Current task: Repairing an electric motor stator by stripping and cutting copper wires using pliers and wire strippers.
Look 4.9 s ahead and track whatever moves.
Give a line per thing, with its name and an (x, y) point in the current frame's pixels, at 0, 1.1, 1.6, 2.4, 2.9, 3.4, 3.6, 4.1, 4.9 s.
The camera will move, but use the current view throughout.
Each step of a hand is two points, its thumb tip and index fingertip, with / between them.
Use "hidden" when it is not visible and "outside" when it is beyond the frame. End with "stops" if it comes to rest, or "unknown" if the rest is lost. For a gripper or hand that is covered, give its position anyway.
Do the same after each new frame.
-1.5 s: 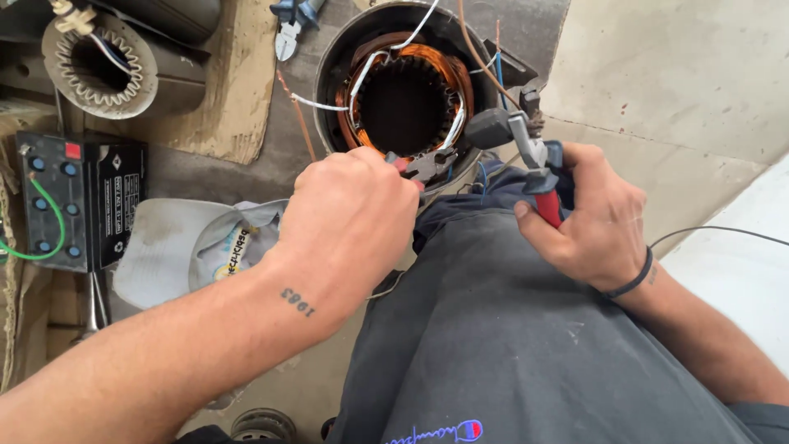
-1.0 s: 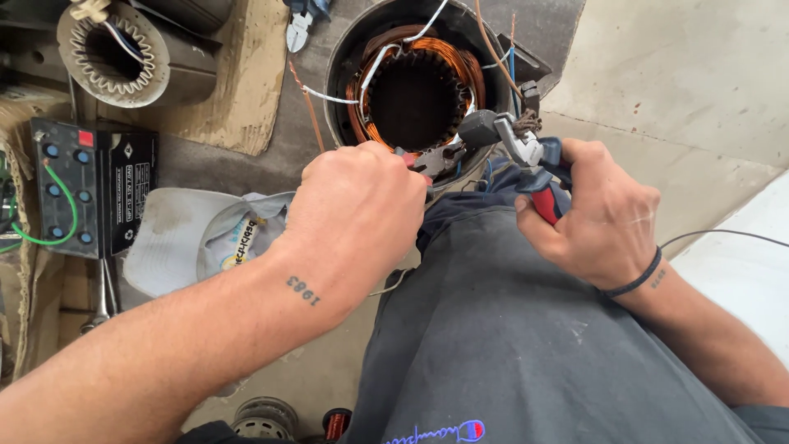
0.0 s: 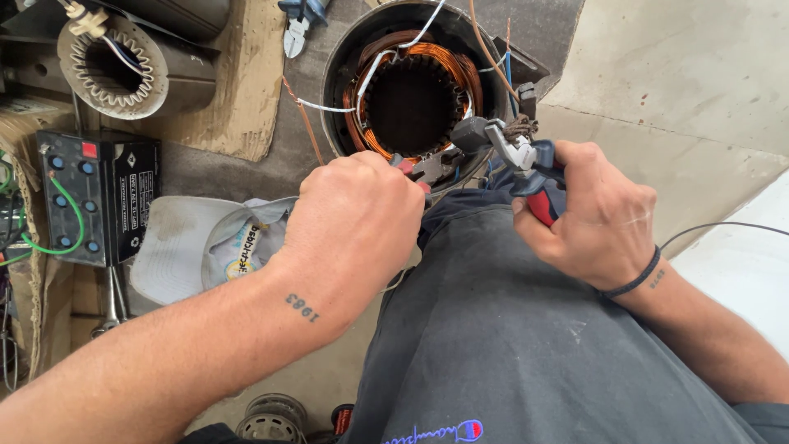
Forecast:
left hand: (417, 187)/(375, 217) (419, 174)/(379, 209) (418, 175)/(381, 206) (419, 175)/(381, 201) (420, 174)/(383, 205) (419, 174)/(387, 211) (421, 174)/(384, 210) (424, 174)/(384, 211) (421, 177)/(380, 203)

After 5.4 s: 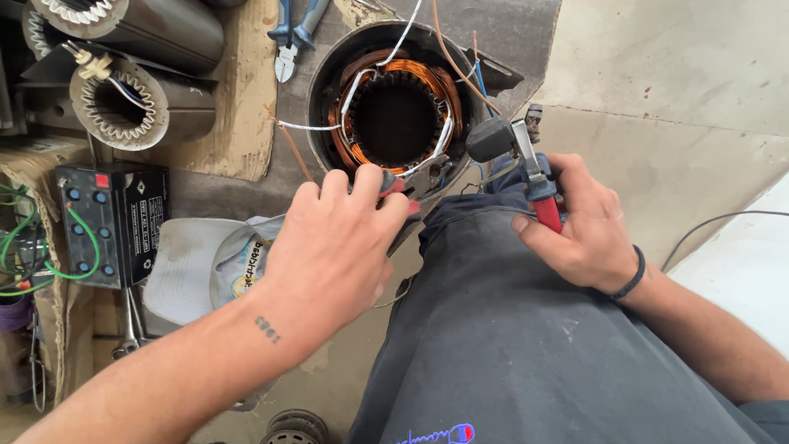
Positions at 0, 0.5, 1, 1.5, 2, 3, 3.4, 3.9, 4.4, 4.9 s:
red and black combination pliers: (401, 190) (361, 213) (400, 295) (609, 306) (625, 165) outside (553, 44) (559, 62) (557, 80) (549, 77)
red and blue pliers with black carbon electrode: (529, 164) (569, 163) (629, 116) (735, 0) outside outside outside outside outside outside
left hand: (384, 243)/(388, 220) (350, 278)/(341, 248) (404, 332)/(400, 335) (633, 296)/(622, 291) (672, 160)/(673, 158) outside (572, 31)/(541, 36) (570, 48)/(556, 57) (562, 71)/(562, 70) (563, 62)/(580, 55)
right hand: (521, 220)/(535, 167) (549, 217)/(558, 178) (622, 172)/(612, 134) (745, 66)/(711, 28) outside outside outside outside outside outside

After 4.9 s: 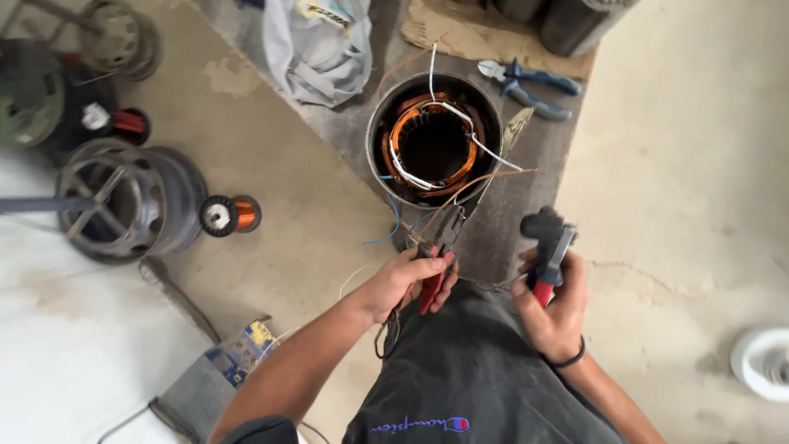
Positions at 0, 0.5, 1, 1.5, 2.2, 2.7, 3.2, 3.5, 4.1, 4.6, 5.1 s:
red and blue pliers with black carbon electrode: (549, 249) (517, 256) (511, 255) (510, 252) (509, 250) (516, 251) (511, 250) (510, 247) stops
left hand: (445, 263)/(450, 277) (427, 246)/(439, 282) stops
right hand: (514, 281)/(541, 253) (487, 272)/(537, 253) (484, 268)/(528, 254) (483, 266)/(525, 251) (484, 266)/(524, 251) (487, 268)/(529, 252) (486, 267)/(526, 250) (483, 263)/(525, 246) stops

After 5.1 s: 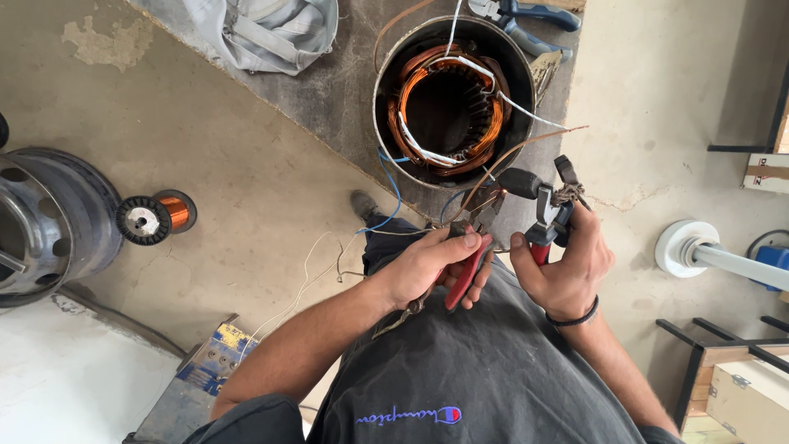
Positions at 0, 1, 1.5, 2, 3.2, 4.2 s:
red and black combination pliers: (470, 238) (470, 238) (469, 236) (468, 236) (468, 259) (554, 198)
red and blue pliers with black carbon electrode: (545, 212) (547, 215) (547, 216) (546, 212) (584, 217) (752, 225)
left hand: (481, 235)/(490, 268) (480, 236)/(493, 267) (479, 234)/(489, 267) (478, 235)/(488, 268) (480, 276)/(485, 271) (569, 220)/(568, 202)
right hand: (516, 233)/(562, 209) (518, 238)/(564, 212) (518, 239)/(564, 212) (517, 235)/(561, 209) (543, 244)/(585, 215) (682, 254)/(711, 218)

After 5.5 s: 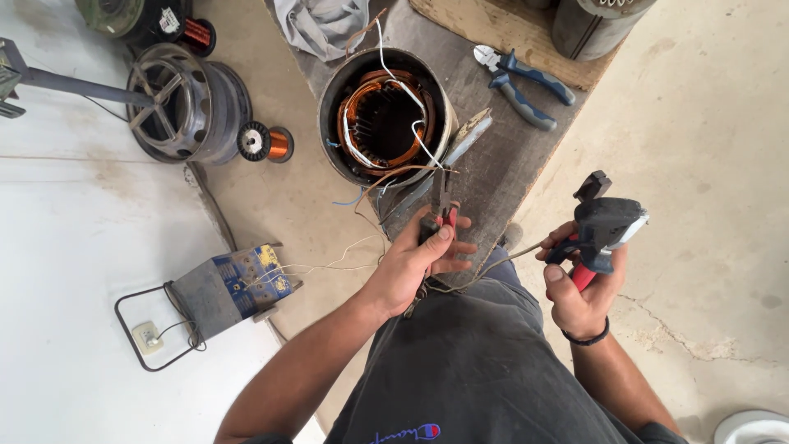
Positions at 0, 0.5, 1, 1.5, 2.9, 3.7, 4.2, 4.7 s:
red and blue pliers with black carbon electrode: (598, 237) (601, 236) (549, 213) (521, 216) (517, 210) stops
left hand: (447, 226)/(455, 208) (457, 219)/(464, 224) (447, 234)/(452, 235) stops
right hand: (547, 265)/(581, 225) (551, 267)/(583, 227) (512, 247)/(552, 218) (483, 240)/(528, 216) (479, 234)/(521, 209) stops

